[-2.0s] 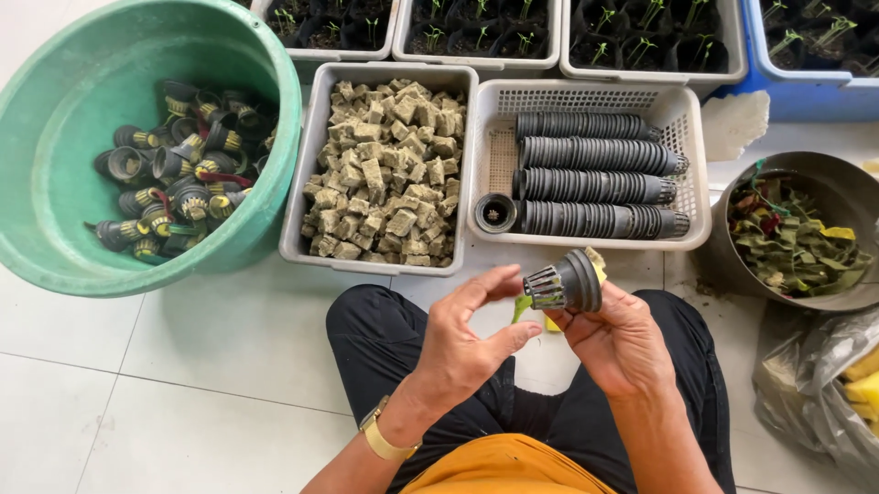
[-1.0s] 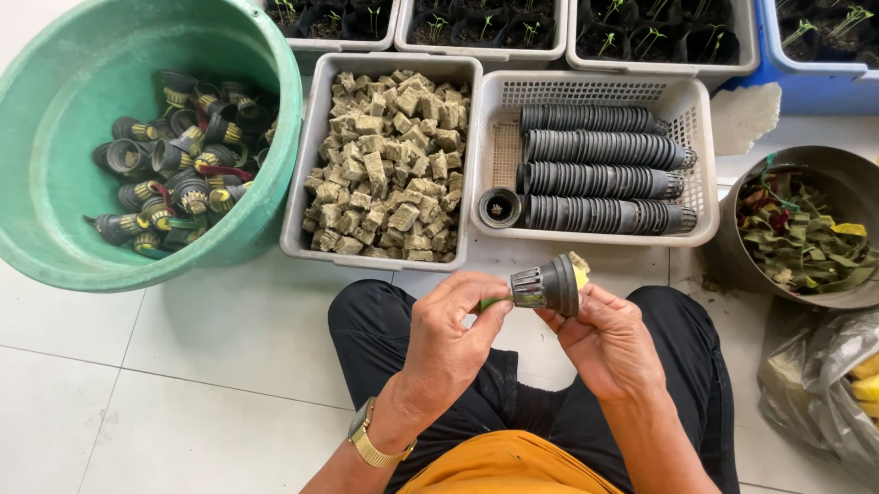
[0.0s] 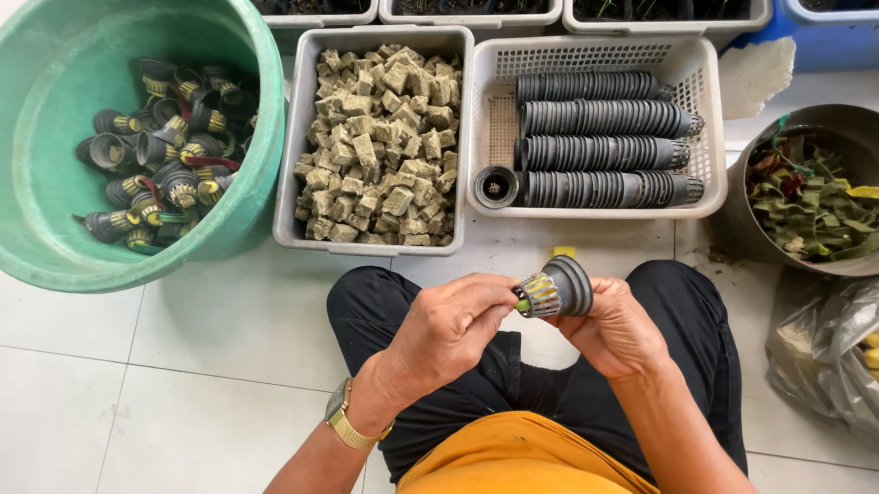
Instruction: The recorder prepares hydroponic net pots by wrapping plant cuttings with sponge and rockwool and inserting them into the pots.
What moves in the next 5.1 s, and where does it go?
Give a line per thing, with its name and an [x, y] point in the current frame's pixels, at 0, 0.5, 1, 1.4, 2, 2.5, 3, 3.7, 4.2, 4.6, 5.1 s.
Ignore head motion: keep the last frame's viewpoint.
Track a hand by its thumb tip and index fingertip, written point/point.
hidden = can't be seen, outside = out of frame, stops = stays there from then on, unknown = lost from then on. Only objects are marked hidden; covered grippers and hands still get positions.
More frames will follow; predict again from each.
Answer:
black net pot with yellow sponge and green wick: [556, 290] [548, 301] [533, 302] [534, 313] [544, 319] [537, 319] [528, 308] [543, 292] [591, 268] [611, 258] [591, 261]
left hand: [507, 311]/[513, 300] [527, 329]/[528, 288] [518, 329]/[523, 276] [521, 326]/[529, 275] [522, 335]/[540, 287] [527, 336]/[540, 288] [515, 332]/[529, 273] [535, 324]/[539, 264] [570, 317]/[575, 243] [547, 302]/[552, 277] [539, 295]/[543, 289]
right hand: [565, 293]/[556, 287] [550, 305]/[539, 292] [547, 325]/[534, 315] [544, 321]/[542, 308] [538, 327]/[554, 313] [542, 310]/[549, 308] [558, 339]/[540, 309] [562, 337]/[550, 305] [603, 313]/[591, 286] [643, 275]/[617, 267] [630, 268]/[606, 273]

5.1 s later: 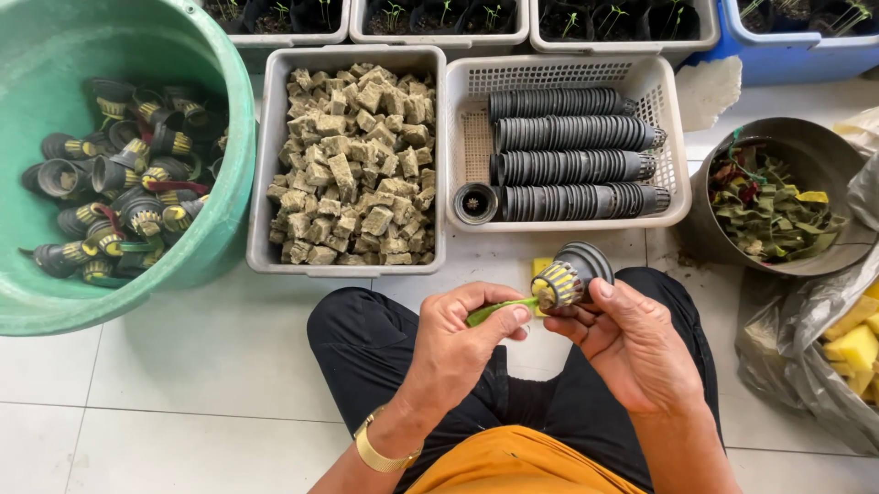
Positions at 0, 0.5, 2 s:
black net pot with yellow sponge and green wick: [571, 277] [575, 278] [519, 333]
left hand: [524, 315]/[527, 308] [517, 323]/[522, 312] [504, 342]/[513, 294]
right hand: [608, 282]/[586, 288] [610, 286]/[588, 289] [499, 390]/[516, 320]

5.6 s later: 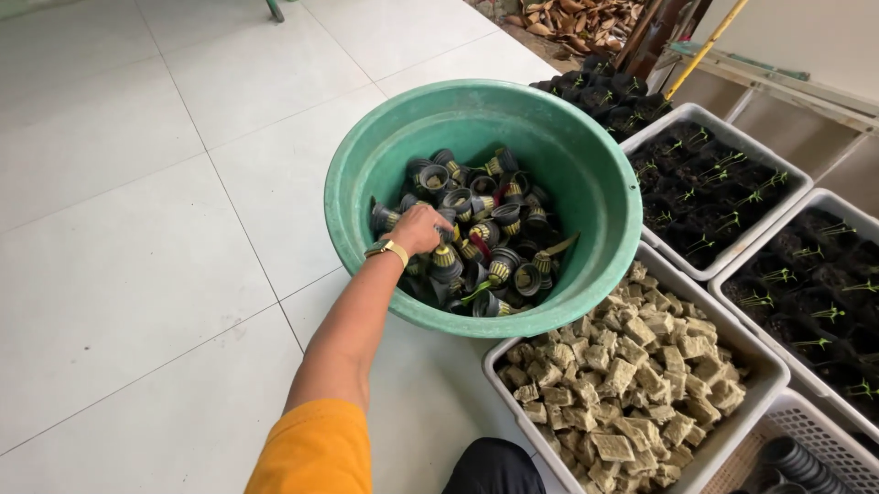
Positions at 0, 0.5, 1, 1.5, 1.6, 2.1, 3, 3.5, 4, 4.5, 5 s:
left hand: [432, 241]/[450, 232] [465, 236]/[478, 219] [520, 319]/[512, 278] [555, 405]/[541, 337] [549, 428]/[544, 362] outside outside outside outside outside outside

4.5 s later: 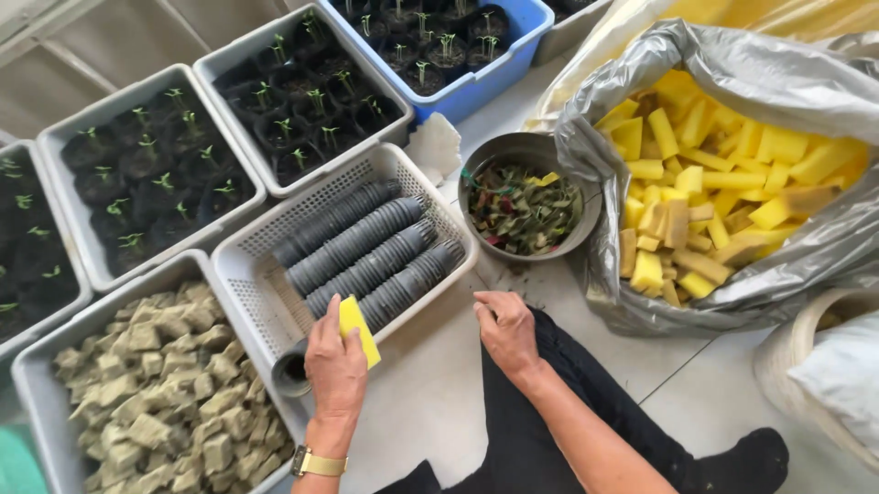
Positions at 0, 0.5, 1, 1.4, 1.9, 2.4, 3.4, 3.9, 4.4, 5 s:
yellow sponge strip: [357, 332] [341, 321] [339, 318] [335, 301] [301, 386] stops
olive green cloth strip: hidden hidden [542, 204] [548, 202] [427, 355] [365, 407] [350, 416] [358, 428] [368, 429] [361, 433]
left hand: [353, 329]/[334, 295] [350, 320]/[334, 298] [351, 329]/[332, 304] [387, 331]/[382, 309] [411, 356]/[414, 329] [326, 403]/[339, 384] [328, 405]/[342, 377] [324, 425]/[334, 402] [353, 429]/[357, 410] [332, 441]/[340, 426]
right hand: [480, 302]/[480, 293] [526, 213]/[519, 204] [547, 194]/[540, 193] [549, 199]/[544, 206] [438, 328]/[432, 330] [388, 417]/[381, 417] [368, 437]/[360, 426] [393, 414]/[387, 409] [384, 425]/[380, 412] [394, 423]/[388, 416]

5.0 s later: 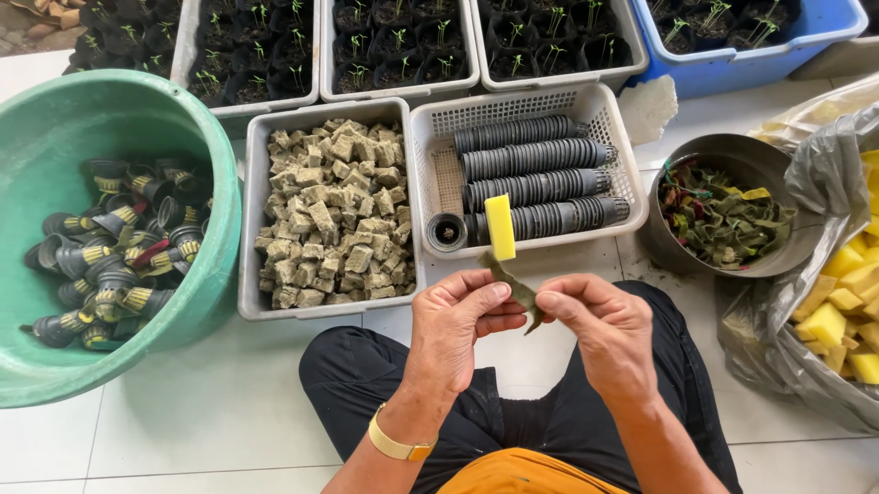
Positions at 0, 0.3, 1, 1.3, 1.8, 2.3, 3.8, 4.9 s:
olive green cloth strip: [519, 291] [536, 296] [500, 289] [541, 278] [537, 315] [545, 307] [510, 335] [499, 335]
left hand: [498, 282]/[505, 276] [498, 283]/[509, 282] [488, 281]/[494, 279] [535, 307]/[532, 295] [537, 313]/[538, 294] [530, 311]/[532, 296] [497, 307]/[513, 315] [484, 317]/[495, 314]
right hand: [550, 297]/[543, 291] [557, 295]/[552, 287] [668, 268]/[658, 267] [583, 295]/[579, 272] [564, 312]/[544, 303] [563, 303]/[548, 295] [604, 276]/[598, 272] [805, 234]/[803, 241]

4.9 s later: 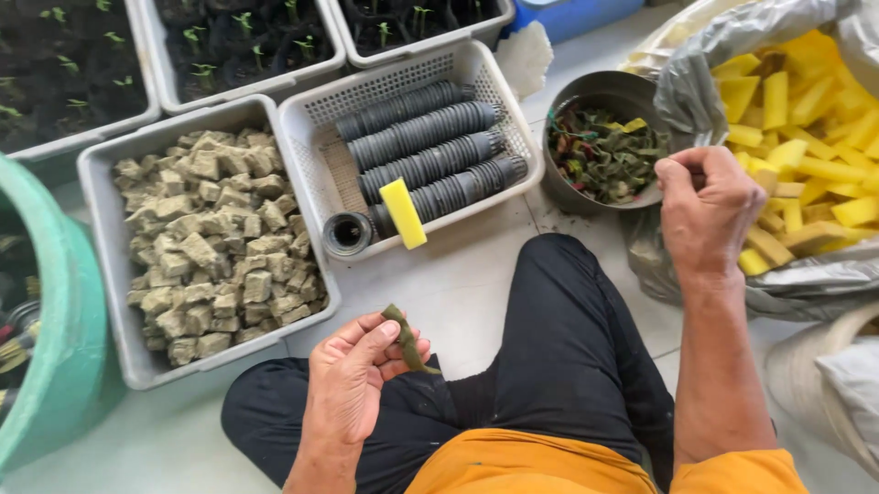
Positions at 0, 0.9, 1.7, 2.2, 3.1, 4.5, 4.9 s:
yellow sponge strip: [402, 213] [402, 213] [402, 213] [402, 213] [402, 213] [390, 195] [409, 183]
olive green cloth strip: [407, 339] [473, 315] [466, 308] [461, 309] [428, 330] [470, 268] [466, 265]
left hand: [386, 325]/[398, 317] [462, 309]/[455, 278] [442, 336]/[450, 309] [447, 377]/[445, 336] [414, 318]/[427, 316] [400, 207]/[376, 207] [412, 212]/[396, 195]
right hand: [664, 164]/[664, 171] [560, 270]/[554, 254] [487, 255]/[478, 244] [490, 252]/[479, 239] [443, 321]/[429, 304] [480, 258]/[474, 250] [474, 269]/[465, 259]

